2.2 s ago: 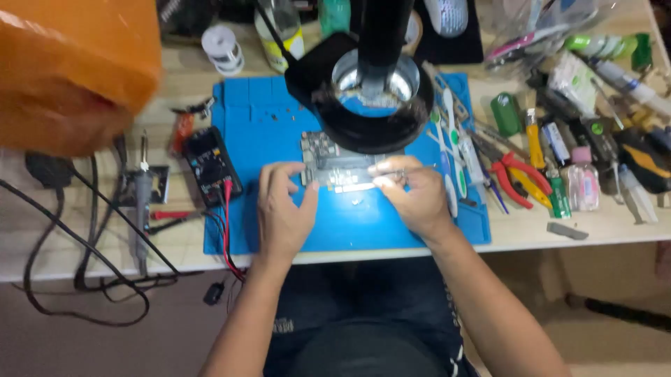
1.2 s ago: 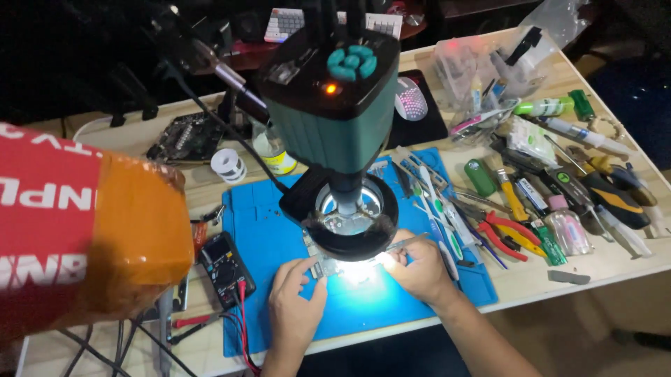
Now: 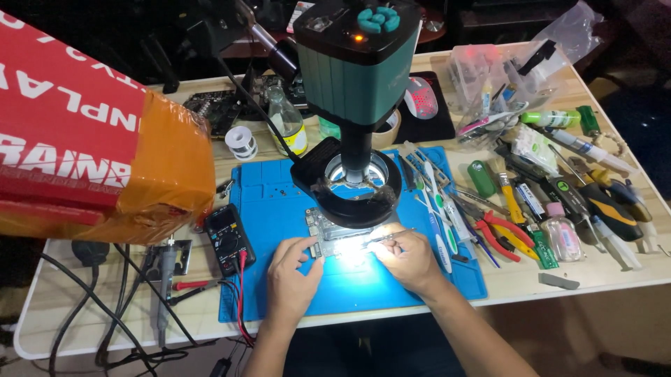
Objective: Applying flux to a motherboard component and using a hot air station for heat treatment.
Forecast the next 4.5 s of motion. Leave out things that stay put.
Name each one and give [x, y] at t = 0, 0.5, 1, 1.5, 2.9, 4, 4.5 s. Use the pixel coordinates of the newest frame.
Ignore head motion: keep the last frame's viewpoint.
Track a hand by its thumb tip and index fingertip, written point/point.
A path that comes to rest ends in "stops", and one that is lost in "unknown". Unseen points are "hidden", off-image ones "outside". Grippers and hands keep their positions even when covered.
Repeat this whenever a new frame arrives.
right hand: [371, 246]/[401, 258] [369, 247]/[393, 261] [371, 248]/[395, 261] [370, 249]/[396, 262] [367, 250]/[365, 243] [365, 253]/[395, 264] [367, 251]/[398, 265]

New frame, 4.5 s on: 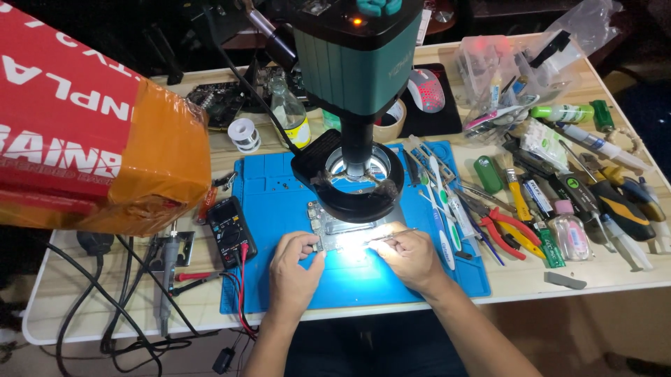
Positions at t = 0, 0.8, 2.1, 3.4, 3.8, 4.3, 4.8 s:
right hand: [370, 246]/[400, 260] [369, 246]/[401, 258] [368, 245]/[390, 259] [368, 246]/[389, 260] [370, 245]/[393, 260] [371, 244]/[382, 259] [370, 246]/[400, 261]

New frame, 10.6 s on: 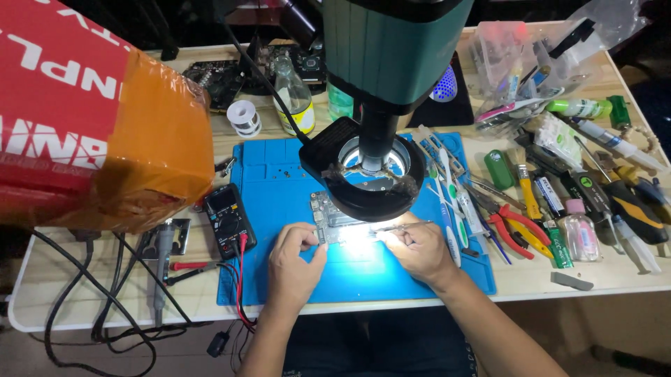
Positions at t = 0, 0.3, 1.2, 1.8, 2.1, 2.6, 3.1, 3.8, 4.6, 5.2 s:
right hand: [383, 234]/[398, 245] [370, 233]/[392, 251] [384, 233]/[400, 243] [383, 236]/[398, 248] [373, 235]/[392, 248] [373, 234]/[389, 245] [370, 234]/[374, 229] [376, 236]/[370, 232] [378, 236]/[374, 234] [377, 235]/[387, 244]

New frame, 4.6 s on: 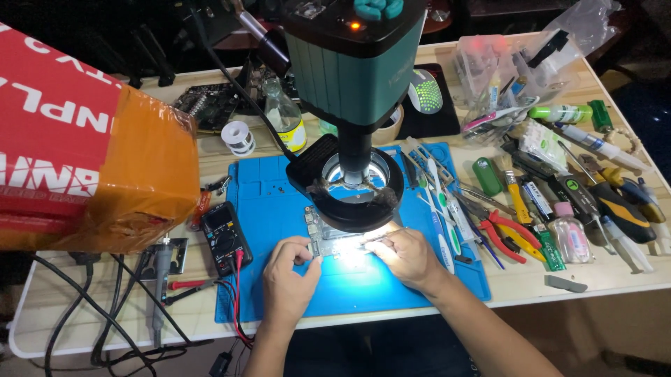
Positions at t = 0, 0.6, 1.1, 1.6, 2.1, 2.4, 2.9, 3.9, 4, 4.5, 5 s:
metal tweezers: [382, 237] [381, 239] [381, 238] [381, 237] [381, 236] [383, 237] [383, 236] [422, 244] [412, 251] [444, 243] [497, 216]
left hand: [316, 260]/[309, 261] [317, 260]/[309, 261] [317, 260]/[309, 261] [317, 260]/[309, 261] [317, 259]/[311, 257] [317, 258]/[312, 256] [316, 261]/[311, 252] [306, 256]/[305, 254] stops
right hand: [371, 246]/[368, 244] [370, 245]/[382, 254] [370, 245]/[393, 258] [369, 245]/[392, 257] [372, 247]/[377, 253] [364, 242]/[379, 250] [360, 242]/[378, 253] [402, 253]/[406, 226] [401, 265]/[425, 227] [454, 264]/[451, 250] [509, 240]/[511, 234]

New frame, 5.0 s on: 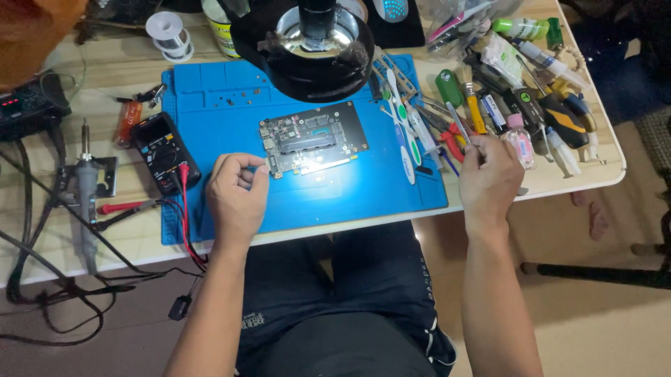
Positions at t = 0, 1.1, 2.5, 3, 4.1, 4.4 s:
metal tweezers: [459, 126] [444, 110] stops
clear flux syringe: [421, 131] [421, 131] [330, 201] [332, 204] stops
left hand: [261, 169]/[260, 165] [263, 170]/[263, 166] [330, 201]/[320, 225] [326, 199]/[319, 217] stops
right hand: [469, 149]/[472, 141] [430, 149]/[433, 145] [335, 252]/[330, 217] [336, 242]/[328, 213] stops

